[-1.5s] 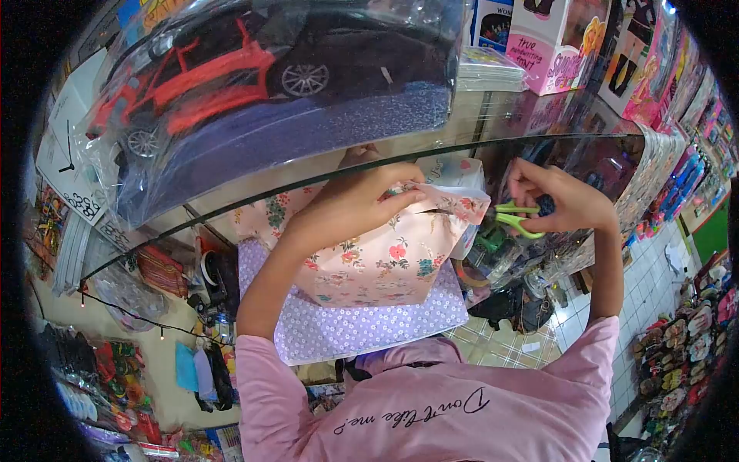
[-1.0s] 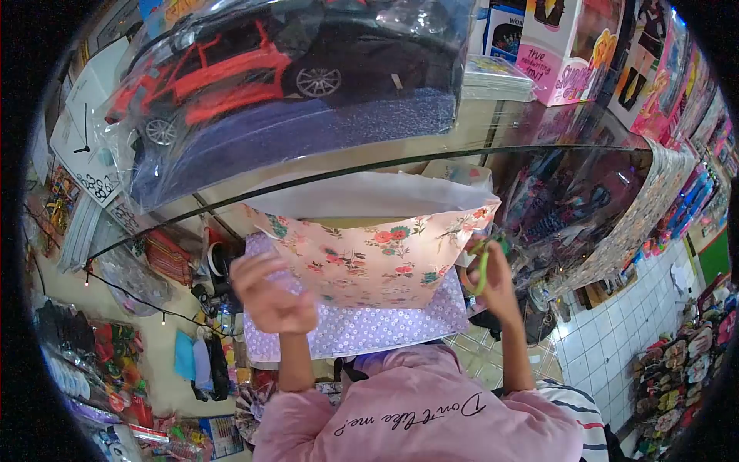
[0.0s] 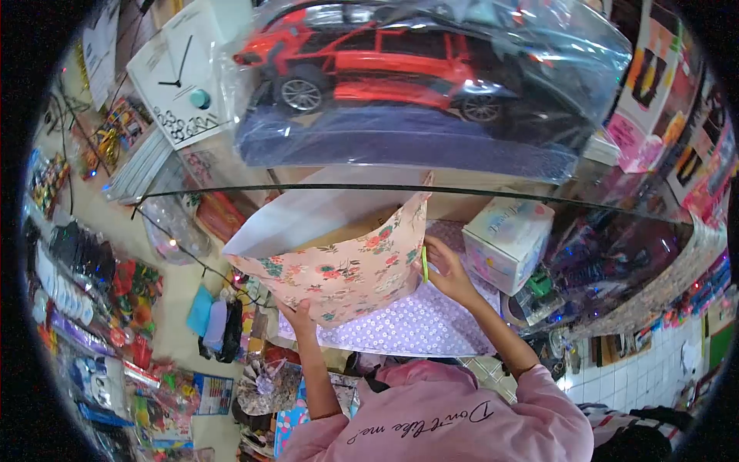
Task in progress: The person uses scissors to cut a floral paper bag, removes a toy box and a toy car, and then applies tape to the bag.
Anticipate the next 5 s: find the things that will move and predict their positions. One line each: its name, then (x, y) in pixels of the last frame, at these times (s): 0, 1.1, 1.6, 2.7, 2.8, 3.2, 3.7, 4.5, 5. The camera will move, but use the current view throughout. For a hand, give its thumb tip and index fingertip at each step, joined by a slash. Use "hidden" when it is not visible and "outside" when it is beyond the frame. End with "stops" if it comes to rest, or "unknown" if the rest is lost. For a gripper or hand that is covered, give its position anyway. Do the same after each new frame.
pink floral paper bag: (341, 256) (332, 263) (326, 273) (338, 273) (337, 270) (336, 268) (341, 267) (341, 256) (341, 257)
green-handled scissors: (424, 261) hidden (447, 299) stops
left hand: (301, 298)/(275, 283) (259, 274)/(221, 250) (236, 276)/(234, 270) (251, 261)/(250, 256) (249, 260)/(249, 257) (252, 268)/(243, 258) (287, 272)/(269, 255) (342, 281)/(332, 260) (343, 281)/(334, 257)
right hand: (414, 267)/(418, 234) (397, 307)/(377, 288) (343, 236)/(322, 221) (335, 203)/(333, 199) (335, 201)/(335, 197) (333, 201)/(334, 196) (332, 204)/(331, 190) (415, 187)/(428, 156) (385, 194)/(393, 185)

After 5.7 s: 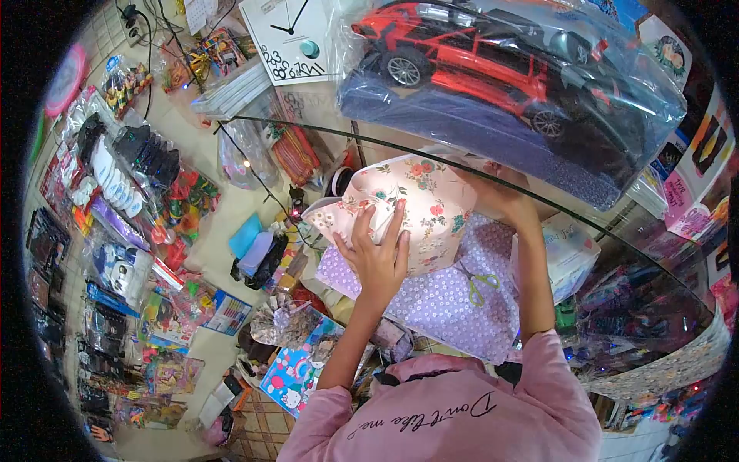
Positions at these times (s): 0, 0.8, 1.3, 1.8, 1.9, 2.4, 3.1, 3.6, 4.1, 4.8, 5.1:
left hand: (404, 237)/(400, 209) (404, 236)/(398, 208) (405, 241)/(390, 214) (402, 243)/(391, 209) (402, 243)/(391, 209) (401, 242)/(393, 211) (384, 221)/(384, 206) (397, 217)/(394, 203) (397, 229)/(394, 205) (397, 234)/(395, 209) (399, 235)/(396, 211)
right hand: (467, 177)/(474, 166) (423, 171)/(435, 156) (428, 224)/(447, 185) (410, 223)/(409, 201) (410, 226)/(405, 199) (415, 235)/(407, 202) (414, 236)/(409, 205) (412, 233)/(415, 197) (417, 233)/(413, 203) (410, 210)/(417, 194) (418, 203)/(427, 190)

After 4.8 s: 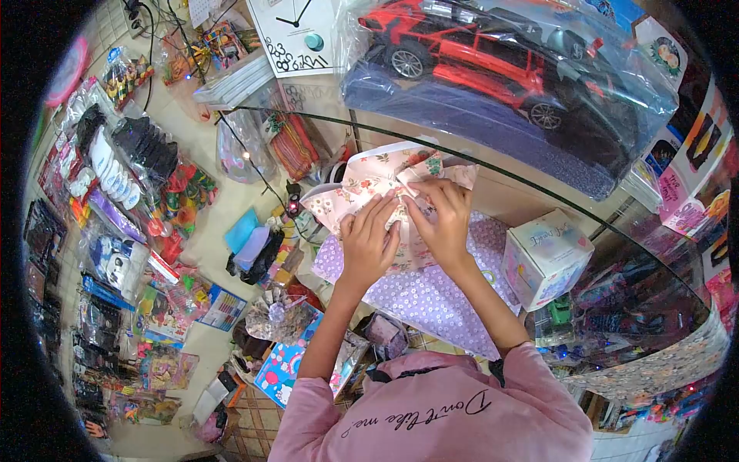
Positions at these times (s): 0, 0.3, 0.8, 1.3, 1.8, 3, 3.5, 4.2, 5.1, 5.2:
green-handled scissors: hidden hidden hidden hidden (472, 273) (475, 257) (460, 236) (450, 238) (466, 226) (465, 223)
left hand: (395, 227)/(393, 201) (397, 227)/(394, 203) (426, 241)/(420, 217) (429, 213)/(424, 192) (417, 203)/(407, 184) (408, 207)/(397, 184) (400, 193)/(391, 172) (400, 189)/(398, 175) (407, 199)/(408, 194) (409, 203)/(409, 197)
right hand: (408, 203)/(415, 187) (417, 196)/(426, 183) (438, 220)/(441, 205) (450, 224)/(455, 206) (471, 285)/(477, 268) (459, 274)/(463, 242) (452, 257)/(444, 238) (447, 261)/(434, 243) (457, 249)/(449, 224) (459, 246)/(449, 221)

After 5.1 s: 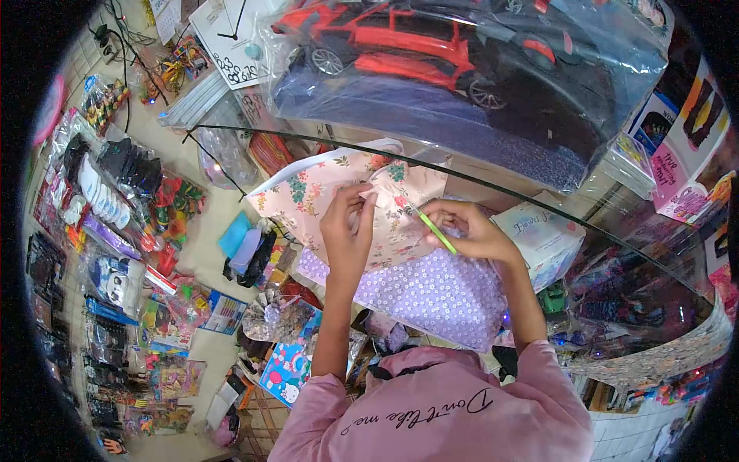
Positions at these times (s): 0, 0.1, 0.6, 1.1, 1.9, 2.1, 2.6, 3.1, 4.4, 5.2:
green-handled scissors: (428, 223) (427, 220) (374, 194) (378, 190) (377, 171) (376, 163) (385, 163) (416, 198) stops
left hand: (369, 198)/(369, 192) (371, 202)/(370, 195) (381, 215)/(378, 205) (381, 213)/(378, 201) (381, 212)/(381, 204) (376, 214)/(375, 207) (380, 207)/(365, 193) (381, 199)/(373, 194) (387, 211)/(383, 202) (391, 207)/(388, 204)
right hand: (426, 246)/(417, 220) (428, 243)/(417, 216) (403, 203)/(387, 176) (405, 199)/(385, 170) (404, 182)/(396, 155) (399, 178)/(392, 145) (409, 178)/(401, 145) (416, 196)/(425, 166) (410, 208)/(416, 188) (413, 202)/(422, 183)

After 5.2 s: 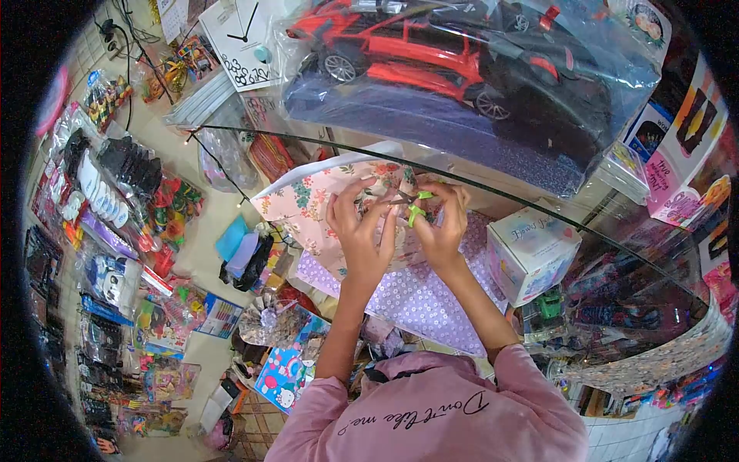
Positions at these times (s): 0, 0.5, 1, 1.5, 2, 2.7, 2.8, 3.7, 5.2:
green-handled scissors: (413, 206) (416, 202) (456, 233) (452, 263) (447, 268) (433, 254) (434, 253) (442, 250) (469, 239)
left hand: (393, 213)/(390, 209) (396, 214)/(393, 210) (388, 213)/(386, 195) (402, 245)/(404, 225) (392, 234)/(388, 215) (383, 230)/(391, 212) (385, 226)/(392, 212) (389, 228)/(399, 211) (392, 225)/(398, 201)
right hand: (415, 208)/(424, 189) (420, 203)/(429, 185) (453, 234)/(465, 219) (450, 271)/(458, 255) (447, 284)/(453, 255) (438, 282)/(439, 236) (439, 279)/(441, 234) (454, 270)/(447, 239) (473, 254)/(471, 224)

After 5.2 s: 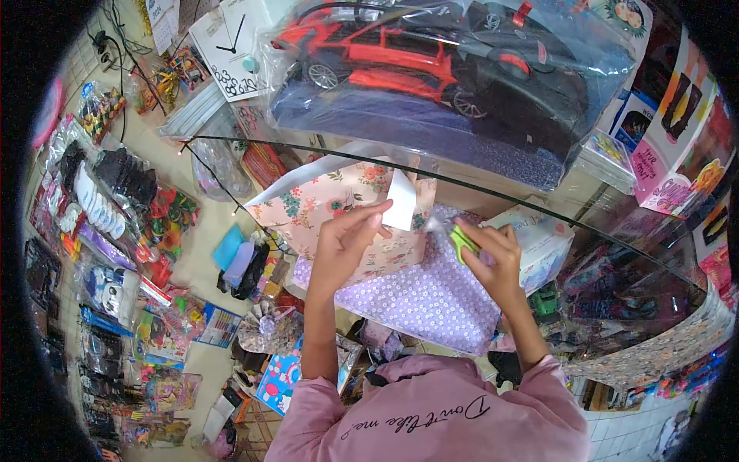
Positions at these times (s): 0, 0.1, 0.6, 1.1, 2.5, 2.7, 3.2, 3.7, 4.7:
green-handled scissors: (458, 238) (466, 244) (448, 267) stops
left hand: (381, 227)/(387, 203) (383, 230)/(390, 202) (382, 235)/(393, 207) (378, 241)/(394, 218) (431, 286)/(426, 263) (438, 287)/(436, 275) (418, 285)/(410, 283) (414, 291)/(416, 286) (489, 320)/(486, 318)
right hand: (464, 252)/(460, 224) (467, 257)/(470, 230) (453, 277)/(455, 273) (449, 262)/(446, 261) (445, 271)/(449, 261) (441, 283)/(445, 276) (467, 271)/(472, 266) (427, 286)/(426, 279) (494, 323)/(495, 317)

